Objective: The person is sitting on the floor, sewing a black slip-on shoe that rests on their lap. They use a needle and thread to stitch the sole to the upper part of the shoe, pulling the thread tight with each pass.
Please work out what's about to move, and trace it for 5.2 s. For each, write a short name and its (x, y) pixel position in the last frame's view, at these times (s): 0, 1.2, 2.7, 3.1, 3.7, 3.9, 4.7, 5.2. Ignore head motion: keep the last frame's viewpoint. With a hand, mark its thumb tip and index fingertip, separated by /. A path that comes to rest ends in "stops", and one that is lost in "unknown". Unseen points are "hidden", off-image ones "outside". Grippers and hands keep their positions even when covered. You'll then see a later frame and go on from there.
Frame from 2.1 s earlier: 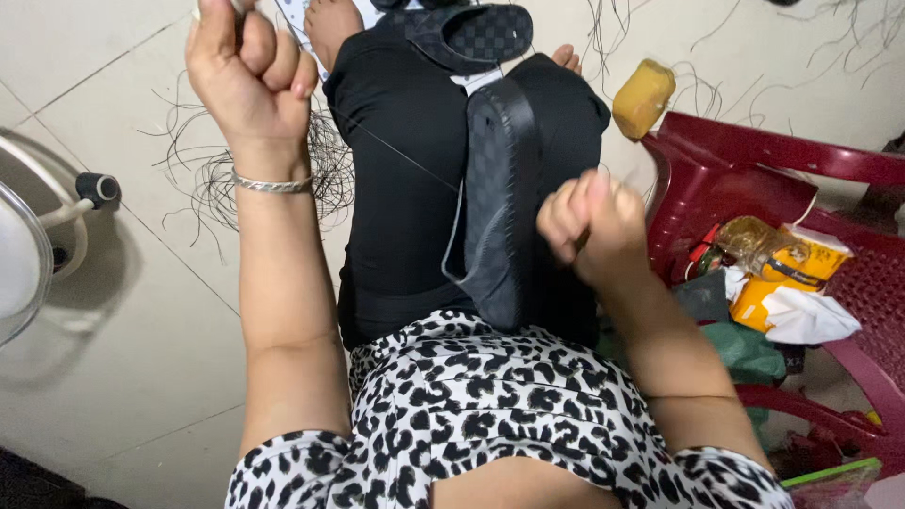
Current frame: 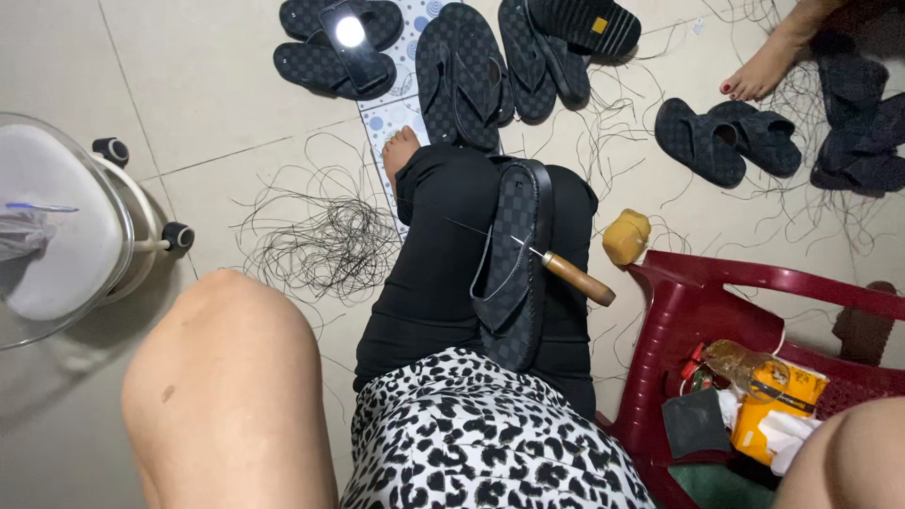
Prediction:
black checkered slide sandal: (515, 263) (515, 263) (515, 263) (515, 263) (524, 246) (516, 234) (522, 252) (515, 257)
black sewing thread: (471, 229) (471, 229) (471, 229) (497, 235) (543, 245) (558, 248) (553, 258) (580, 271)
left hand: (309, 268)/(311, 235) (294, 265)/(304, 265) (437, 224)/(434, 261) (506, 238)/(492, 197) (514, 264)/(519, 248) (486, 230)/(487, 218) (510, 237)/(512, 230) (421, 216)/(414, 220)

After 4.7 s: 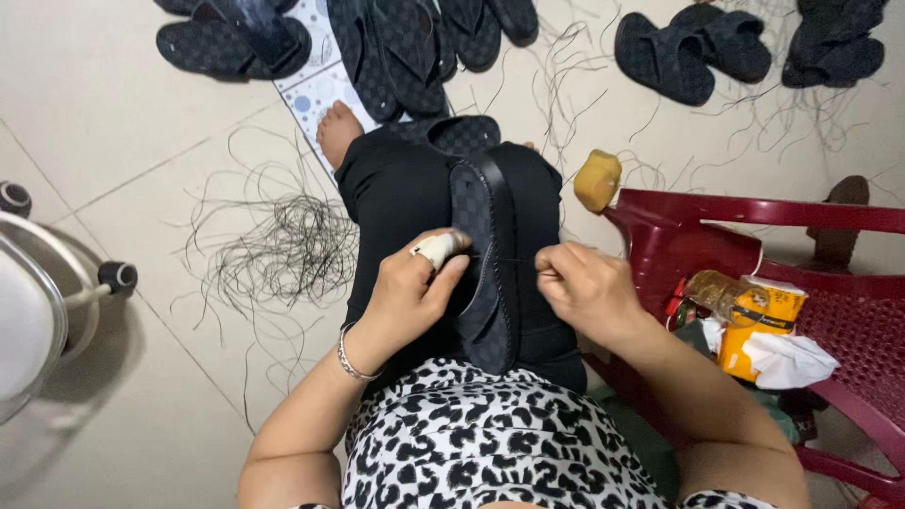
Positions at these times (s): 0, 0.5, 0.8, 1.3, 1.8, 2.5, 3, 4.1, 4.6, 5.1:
black checkered slide sandal: (485, 263) (479, 261) (479, 261) (479, 261) (479, 261) (480, 235) (464, 226) (476, 243) (472, 247) (482, 248)
wooden-handled awl: hidden hidden hidden hidden hidden (517, 256) (526, 256) (587, 262) hidden hidden
black sewing thread: (520, 262) (553, 254) (421, 226) (405, 237) hidden hidden (462, 246) (477, 253) (425, 248) hidden
left hand: (467, 257)/(468, 246) (365, 235)/(359, 240) (358, 223)/(380, 244) (319, 162)/(356, 186) (439, 242)/(426, 235) (494, 278)/(477, 294) (446, 252)/(452, 257) (500, 324)/(476, 304) (496, 324)/(487, 313) (445, 323)/(426, 324)
right hand: (539, 269)/(536, 269) (883, 198)/(858, 193) (770, 217)/(779, 189) (559, 246)/(551, 289) (556, 260)/(540, 232) (522, 258)/(512, 245) (507, 263)/(510, 231) (564, 256)/(558, 261) (572, 229)/(569, 231) unknown

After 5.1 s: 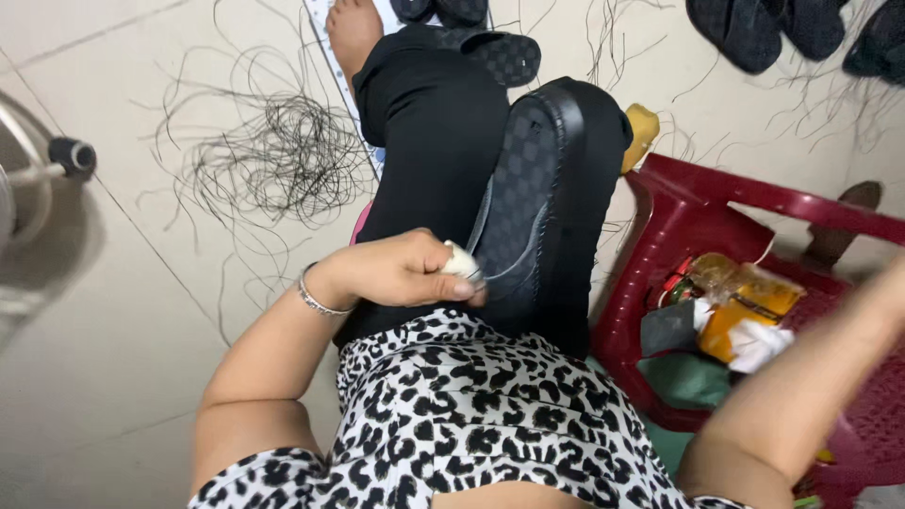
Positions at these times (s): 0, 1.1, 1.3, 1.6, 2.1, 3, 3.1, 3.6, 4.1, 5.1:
wooden-handled awl: hidden hidden (606, 219) (555, 213) (566, 214) (629, 272) hidden hidden hidden hidden
black sewing thread: hidden (467, 169) (467, 169) (486, 180) (519, 198) (523, 197) (548, 215) (492, 188) (439, 163) (459, 161)
left hand: (470, 282)/(445, 278) (537, 246)/(477, 236) (540, 239)/(496, 247) (542, 239)/(511, 238) (514, 205)/(505, 203) (438, 134)/(439, 107) (422, 122)/(414, 86) (507, 220)/(496, 212) (356, 125)/(373, 127) (405, 138)/(401, 100)

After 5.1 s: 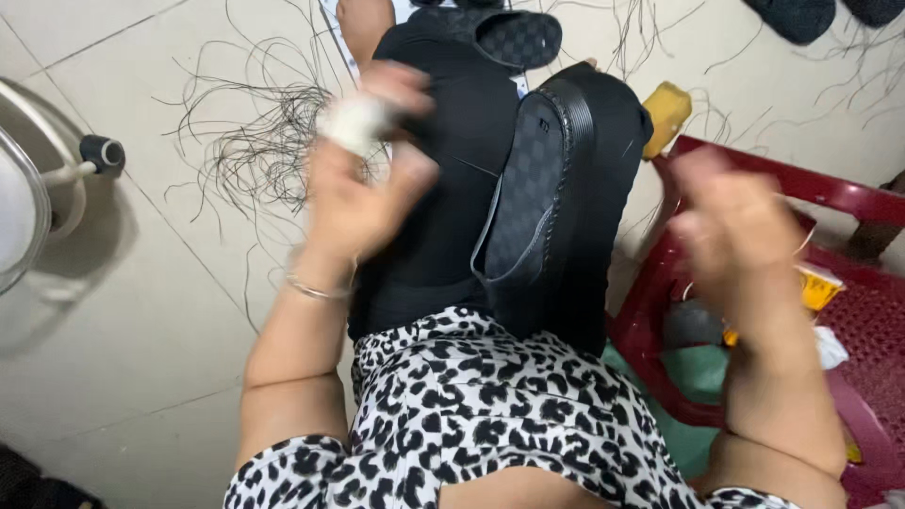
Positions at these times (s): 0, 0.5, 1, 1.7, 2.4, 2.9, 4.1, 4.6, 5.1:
black checkered slide sandal: (534, 201) (546, 196) (539, 181) (545, 207) (554, 193) (553, 215) (553, 215) (556, 216) (592, 213)
wooden-handled awl: hidden (626, 222) (570, 201) (746, 244) hidden hidden hidden hidden (696, 162)
black sewing thread: (474, 167) (437, 179) (437, 179) (617, 223) (480, 183) (538, 225) hidden (392, 198) (374, 196)
left hand: (417, 151)/(413, 114) (555, 251)/(504, 251) (550, 231)/(516, 247) (509, 198)/(511, 165) (559, 261)/(577, 252) (503, 257)/(465, 257) (583, 245)/(584, 188) (209, 212)/(252, 241) (77, 269)/(129, 292)
right hand: (690, 212)/(696, 178) (630, 229)/(584, 208) (588, 210)/(588, 212) (712, 248)/(687, 207) (627, 184)/(628, 183) unknown

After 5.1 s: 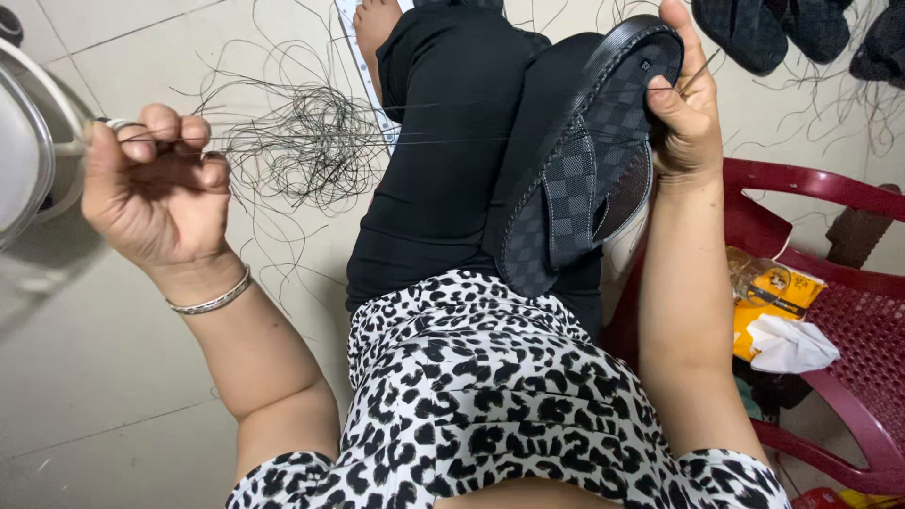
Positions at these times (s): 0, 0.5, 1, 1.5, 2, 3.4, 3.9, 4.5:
black checkered slide sandal: (587, 156) (562, 163) (579, 109) (545, 156) (556, 142) (562, 117) (561, 134) (557, 98)
wooden-handled awl: (679, 93) (624, 135) (653, 103) (591, 122) hidden (598, 148) hidden hidden
black sewing thread: (382, 141) (416, 174) (435, 165) (466, 149) hidden (559, 132) hidden hidden
left hand: (98, 126)/(145, 157) (14, 192)/(36, 201) (496, 164)/(485, 112) (432, 135)/(397, 149) (553, 200)/(578, 74) (561, 131)/(534, 140) (557, 150)/(521, 159) (559, 134)/(577, 105)
right hand: (650, 87)/(670, 9) (596, 102)/(650, 41) (629, 62)/(671, 5) (560, 112)/(586, 54) (612, 184)/(593, 153) (581, 153)/(595, 115) (624, 158)/(613, 180) (581, 162)/(575, 160)

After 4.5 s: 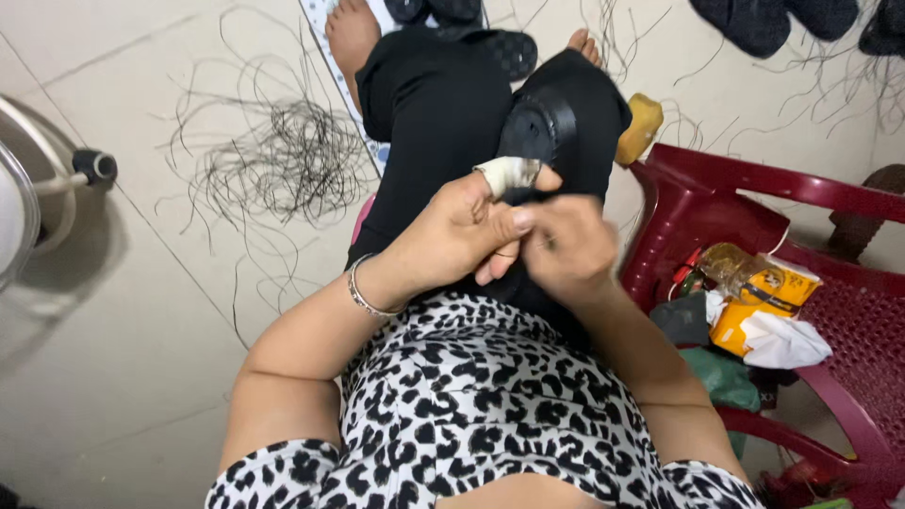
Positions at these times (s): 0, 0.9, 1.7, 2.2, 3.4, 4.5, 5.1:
wooden-handled awl: hidden hidden hidden (673, 203) (575, 201) (627, 225) (621, 218)
black sewing thread: hidden (570, 223) (443, 144) (441, 175) hidden (596, 206) (610, 174)
left hand: (525, 212)/(544, 174) (428, 177)/(436, 198) (332, 12)/(366, 41) (214, 89)/(213, 113) (531, 209)/(526, 205) (538, 178)/(513, 202) (530, 173)/(515, 193)
right hand: (556, 214)/(550, 213) (861, 180)/(861, 194) (644, 162)/(625, 197) (652, 206)/(660, 163) (555, 204)/(570, 169) (639, 185)/(616, 196) (626, 182)/(604, 189)

